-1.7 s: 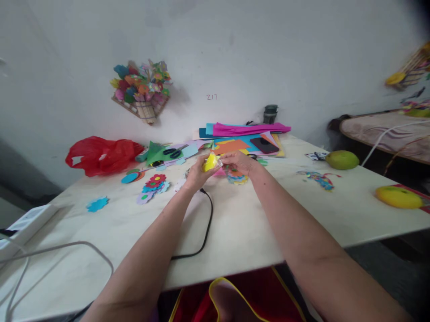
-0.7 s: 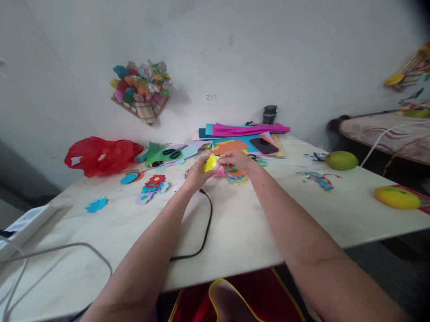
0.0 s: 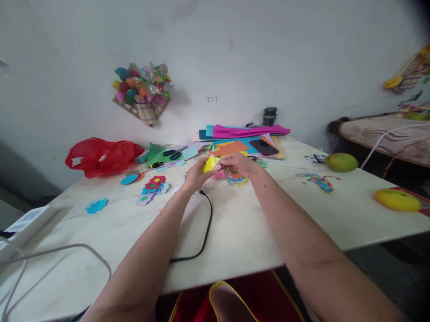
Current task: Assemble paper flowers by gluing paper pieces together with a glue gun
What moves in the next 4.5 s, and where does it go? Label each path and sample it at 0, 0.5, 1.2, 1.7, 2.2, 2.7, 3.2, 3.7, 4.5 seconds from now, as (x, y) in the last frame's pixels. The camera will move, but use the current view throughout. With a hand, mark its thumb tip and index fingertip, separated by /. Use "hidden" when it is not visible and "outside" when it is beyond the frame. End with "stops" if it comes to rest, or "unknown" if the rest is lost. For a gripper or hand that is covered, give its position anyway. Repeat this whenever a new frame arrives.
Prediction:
left hand: (217, 170)/(210, 158) (218, 173)/(210, 159) (215, 172)/(212, 159) (222, 175)/(215, 161) (219, 176)/(211, 168) (221, 174)/(211, 173) (223, 175)/(216, 164) (220, 171)/(219, 161) unknown

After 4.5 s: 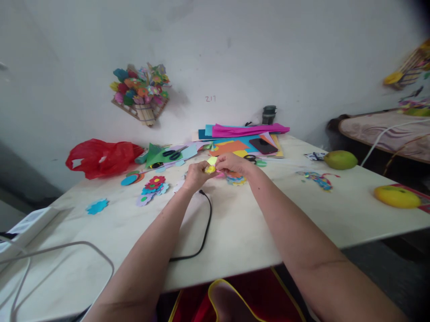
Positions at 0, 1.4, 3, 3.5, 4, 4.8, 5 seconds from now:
right hand: (218, 170)/(218, 170) (212, 162)/(215, 163) (208, 168)/(209, 162) (227, 160)/(232, 164) (239, 172)/(237, 172) (240, 175)/(238, 175) (240, 175)/(239, 176)

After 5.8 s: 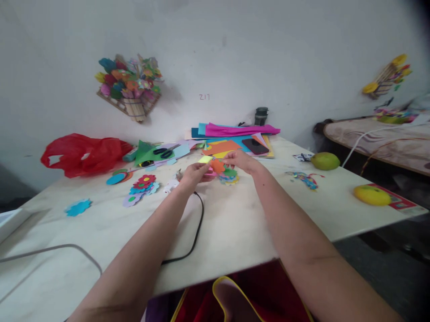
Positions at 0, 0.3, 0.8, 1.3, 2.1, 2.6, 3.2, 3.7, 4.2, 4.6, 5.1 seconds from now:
orange paper flower: (217, 166) (213, 166) (209, 164) (202, 158) (202, 166) (207, 168) (203, 164) (191, 158) stops
pink paper flower: (210, 174) (210, 174) (210, 174) (210, 174) (210, 174) (214, 167) (210, 161) (200, 158) stops
left hand: (214, 162)/(211, 167) (208, 156)/(206, 163) (209, 162)/(204, 156) (202, 155)/(197, 160) (209, 167)/(206, 162) (213, 177)/(210, 166) (207, 168)/(205, 161) (200, 154)/(200, 159) (199, 156)/(198, 157) stops
right hand: (221, 163)/(224, 163) (217, 161)/(220, 162) (213, 157)/(215, 162) (211, 154)/(213, 160) (215, 169)/(218, 169) (214, 172)/(215, 170) (212, 166)/(214, 163) (204, 164)/(208, 158) (206, 161)/(207, 157) (206, 162)/(206, 158) (209, 157)/(211, 156)

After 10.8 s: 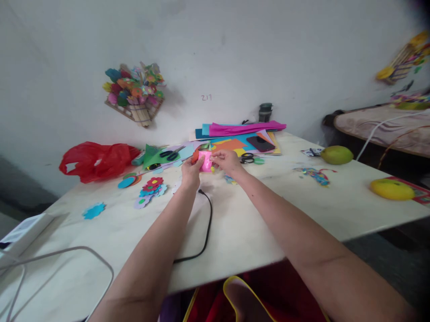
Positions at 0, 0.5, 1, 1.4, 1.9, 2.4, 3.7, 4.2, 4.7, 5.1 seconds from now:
orange paper flower: (196, 157) (195, 156) (196, 156) (197, 156) (198, 157) (199, 158) (198, 158) (218, 162) (215, 155) (209, 163)
pink paper flower: (206, 161) (205, 161) (206, 162) (207, 162) (206, 162) (208, 163) (208, 164) (224, 170) (223, 177) (223, 177)
left hand: (206, 156)/(203, 156) (207, 156)/(203, 157) (208, 157)/(204, 157) (208, 157)/(205, 157) (208, 156)/(204, 156) (209, 156)/(206, 157) (209, 158)/(204, 158) (226, 167)/(222, 160) (215, 154)/(213, 154) (216, 164)/(207, 153)
right hand: (210, 158)/(211, 158) (210, 158)/(209, 157) (210, 159)/(210, 159) (210, 159)/(209, 158) (211, 159)/(209, 157) (213, 158)/(213, 159) (222, 154)/(223, 153) (225, 152)/(229, 150) (224, 156)/(225, 154) (221, 152)/(225, 158)

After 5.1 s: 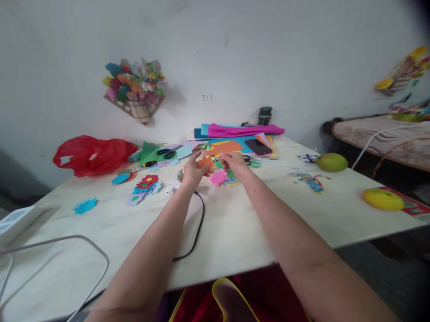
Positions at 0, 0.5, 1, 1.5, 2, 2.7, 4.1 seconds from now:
left hand: (212, 164)/(204, 154) (207, 158)/(205, 162) (209, 164)/(205, 161) (207, 162)/(203, 164) (205, 161)/(201, 163) (204, 160)/(198, 165) (203, 159)/(198, 166)

